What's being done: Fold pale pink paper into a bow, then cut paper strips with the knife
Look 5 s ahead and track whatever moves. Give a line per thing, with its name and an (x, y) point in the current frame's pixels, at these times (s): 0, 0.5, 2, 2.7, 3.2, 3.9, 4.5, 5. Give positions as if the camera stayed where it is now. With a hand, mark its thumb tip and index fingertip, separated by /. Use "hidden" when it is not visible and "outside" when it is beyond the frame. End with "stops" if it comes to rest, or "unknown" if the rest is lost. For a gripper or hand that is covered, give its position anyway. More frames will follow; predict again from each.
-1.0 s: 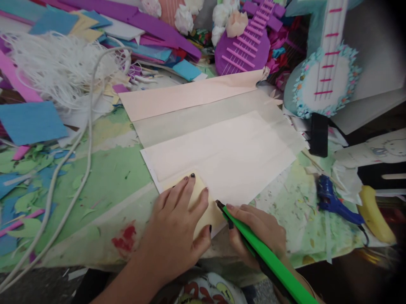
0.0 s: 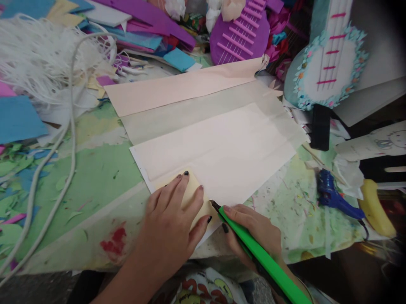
green utility knife: (261, 257) (260, 258) (261, 263) (263, 264) (263, 265) (264, 267) (265, 270) (268, 272)
right hand: (233, 222)/(223, 211) (234, 225)/(223, 212) (235, 229)/(224, 215) (235, 231)/(223, 217) (236, 235)/(225, 218) (238, 238)/(226, 221) (238, 239)/(229, 223) (241, 240)/(232, 225)

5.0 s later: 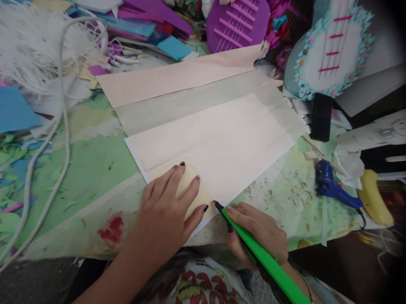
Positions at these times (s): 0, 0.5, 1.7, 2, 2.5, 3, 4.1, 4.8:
green utility knife: (261, 256) (263, 259) (266, 264) (267, 263) (265, 262) (266, 262) (263, 259) (262, 260)

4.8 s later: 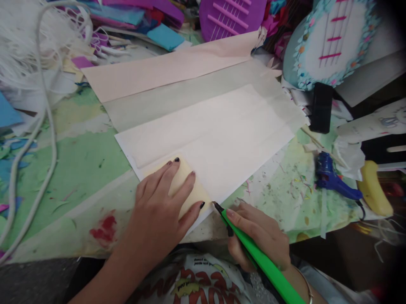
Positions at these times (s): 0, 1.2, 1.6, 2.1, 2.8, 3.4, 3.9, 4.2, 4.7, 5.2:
green utility knife: (259, 256) (260, 261) (313, 216) (215, 107) (177, 133) (183, 139) stops
left hand: (194, 198)/(193, 176) (195, 198)/(194, 175) (196, 200)/(190, 171) (196, 199)/(186, 170) stops
right hand: (235, 229)/(226, 214) (238, 235)/(229, 219) (276, 197)/(282, 173) (169, 120)/(164, 126) (144, 148)/(158, 154) (149, 154)/(159, 159) stops

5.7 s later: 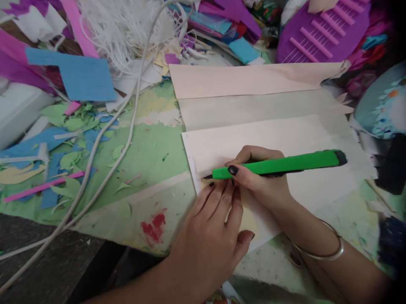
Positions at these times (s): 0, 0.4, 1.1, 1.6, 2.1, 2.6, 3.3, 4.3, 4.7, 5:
green utility knife: (275, 165) (276, 165) (280, 164) (282, 163) (286, 161) (290, 160) (296, 156) (300, 152) (303, 151) (304, 151)
right hand: (227, 169)/(235, 176) (229, 167)/(237, 175) (232, 166)/(240, 173) (234, 164)/(243, 173) (238, 164)/(246, 172) (242, 161)/(251, 171) (248, 157)/(256, 168) (255, 155)/(262, 165) (259, 153)/(265, 164) (260, 152)/(266, 163)

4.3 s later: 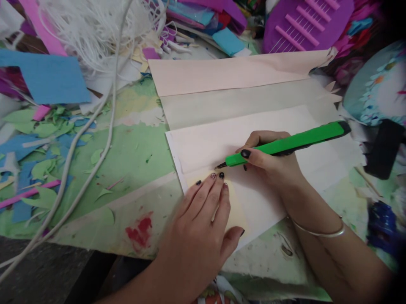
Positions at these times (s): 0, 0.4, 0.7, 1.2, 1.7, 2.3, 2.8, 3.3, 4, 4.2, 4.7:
green utility knife: (283, 145) (286, 144) (288, 143) (291, 141) (290, 142) (290, 143) (291, 143) (294, 140) (324, 134) (321, 159) (307, 184)
yellow paper rectangle: (226, 210) (226, 210) (226, 210) (226, 210) (226, 210) (226, 210) (226, 210) (226, 210) (142, 211) (138, 194) (138, 194)
left hand: (239, 223)/(230, 189) (237, 222)/(228, 189) (237, 223)/(228, 190) (238, 223)/(229, 189) (237, 224)/(230, 189) (238, 224)/(230, 189) (238, 224)/(229, 189) (239, 227)/(230, 191) (172, 236)/(158, 190) (200, 252)/(222, 235) outside/(249, 240)
right hand: (239, 151)/(248, 160) (243, 149)/(251, 159) (245, 147)/(252, 158) (249, 145)/(257, 155) (248, 147)/(255, 157) (247, 149)/(253, 157) (248, 150)/(253, 155) (257, 142)/(262, 154) (301, 123)/(292, 131) (309, 142)/(291, 151) (283, 173)/(270, 173)

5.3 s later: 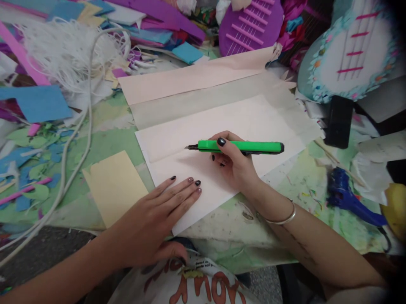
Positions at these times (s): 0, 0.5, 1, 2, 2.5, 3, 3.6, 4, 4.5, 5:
green utility knife: (236, 147) (237, 143) (236, 138) (231, 136) (228, 131) (212, 137) (211, 137) (224, 127) (236, 124) (235, 126)
small pale pink paper piece: (179, 176) (179, 176) (179, 176) (179, 176) (179, 176) (179, 176) (179, 176) (179, 180) (173, 159) (162, 134)
left hand: (190, 258)/(203, 193) (185, 263)/(198, 188) (179, 247)/(194, 179) (173, 231)/(189, 169) (173, 232)/(190, 168) (172, 220)/(187, 163) (171, 220)/(186, 164) (186, 226)/(197, 206) (169, 151)/(175, 150) (153, 107)/(155, 111)
right hand: (218, 138)/(216, 145) (222, 131)/(220, 140) (216, 132)/(216, 138) (209, 133)/(207, 135) (206, 124)/(204, 128) (191, 133)/(191, 137) (192, 134)/(191, 136) (218, 117)/(214, 127) (236, 112)/(231, 127) (235, 115)/(233, 130)

